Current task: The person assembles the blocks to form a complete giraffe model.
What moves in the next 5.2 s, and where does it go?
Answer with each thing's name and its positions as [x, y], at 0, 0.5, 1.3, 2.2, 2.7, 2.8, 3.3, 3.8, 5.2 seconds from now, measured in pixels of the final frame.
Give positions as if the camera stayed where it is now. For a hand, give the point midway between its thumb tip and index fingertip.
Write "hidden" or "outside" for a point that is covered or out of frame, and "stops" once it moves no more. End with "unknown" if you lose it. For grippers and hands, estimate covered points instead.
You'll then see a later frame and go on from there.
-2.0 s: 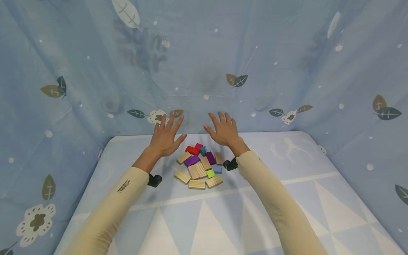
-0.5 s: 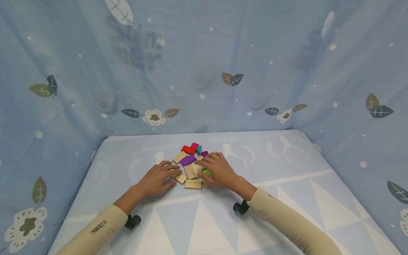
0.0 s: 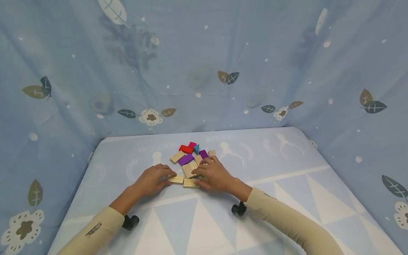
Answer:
plain wooden rectangular block: [176, 179] [173, 186] [186, 208] stops
plain wooden rectangular block: [191, 183] [191, 183] [191, 183] [191, 183] [189, 187] [188, 188] [186, 194] [185, 197] [187, 197]
left hand: [172, 181] [169, 189] [180, 211] [179, 213] [179, 206] stops
right hand: [191, 179] [192, 184] [192, 186] [192, 185] [191, 189] [191, 190] [188, 195] [189, 195] [206, 185]

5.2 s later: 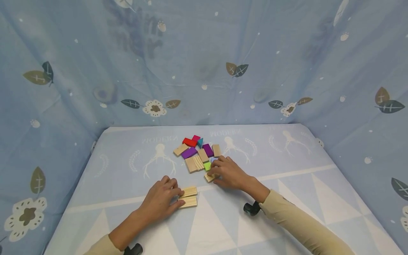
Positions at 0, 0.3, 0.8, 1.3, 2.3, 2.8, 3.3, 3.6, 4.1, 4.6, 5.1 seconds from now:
plain wooden rectangular block: [211, 177] [212, 178] [210, 185] [207, 193] [206, 198] stops
right hand: [209, 180] [210, 180] [207, 187] [204, 195] [202, 200] [200, 196] [202, 173] [205, 162] [214, 152] [217, 152] [217, 154]

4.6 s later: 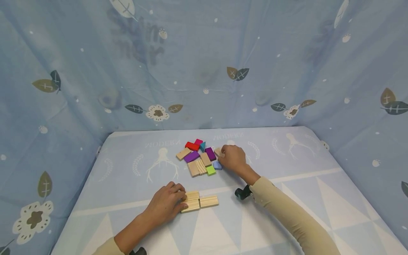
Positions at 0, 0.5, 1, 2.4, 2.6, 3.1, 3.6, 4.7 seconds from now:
plain wooden rectangular block: [219, 152] [217, 155] [211, 169] [206, 192] stops
light blue square block: [217, 165] [217, 165] [217, 165] [217, 165] [217, 165] [217, 165] [217, 164] [214, 156]
right hand: [220, 155] [219, 157] [213, 170] [201, 199] [200, 201] [199, 187] [213, 166] [210, 158]

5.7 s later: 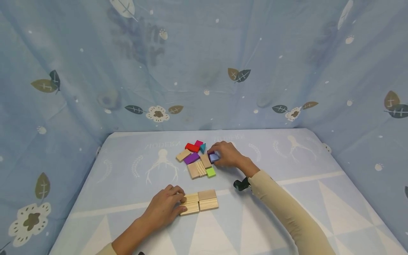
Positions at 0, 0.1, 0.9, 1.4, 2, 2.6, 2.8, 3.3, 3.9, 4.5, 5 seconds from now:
light blue square block: [214, 157] [215, 157] [219, 170] [221, 187] [223, 208] [221, 222] [221, 223] [219, 222] [215, 220] [209, 224] [209, 225]
dark purple rectangular block: [209, 155] [210, 155] [214, 167] [215, 184] [218, 205] [216, 218] stops
right hand: [209, 159] [210, 160] [214, 172] [215, 187] [215, 208] [215, 223] [215, 224] [215, 223] [210, 223] [203, 227] [211, 217]

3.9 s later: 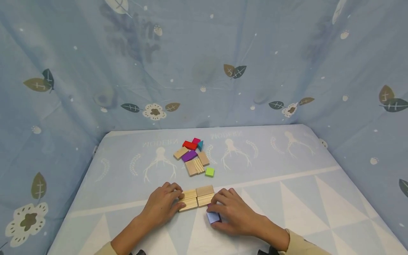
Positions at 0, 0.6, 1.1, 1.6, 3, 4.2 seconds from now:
plain wooden rectangular block: [180, 152] [180, 152] [180, 152] [180, 152] [176, 159] [176, 179]
left hand: [183, 203] [182, 203] [183, 203] [181, 167] [174, 161] [175, 181]

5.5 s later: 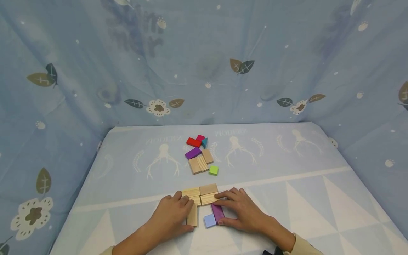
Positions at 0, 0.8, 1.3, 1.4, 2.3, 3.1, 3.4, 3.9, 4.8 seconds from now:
lime green square block: [214, 170] [214, 170] [214, 170] [214, 170] [215, 170] [215, 170] [211, 175] [201, 193] [194, 236]
left hand: [189, 220] [189, 224] [194, 213] [194, 203] [214, 171] [214, 171] [211, 177] [200, 196] [194, 241]

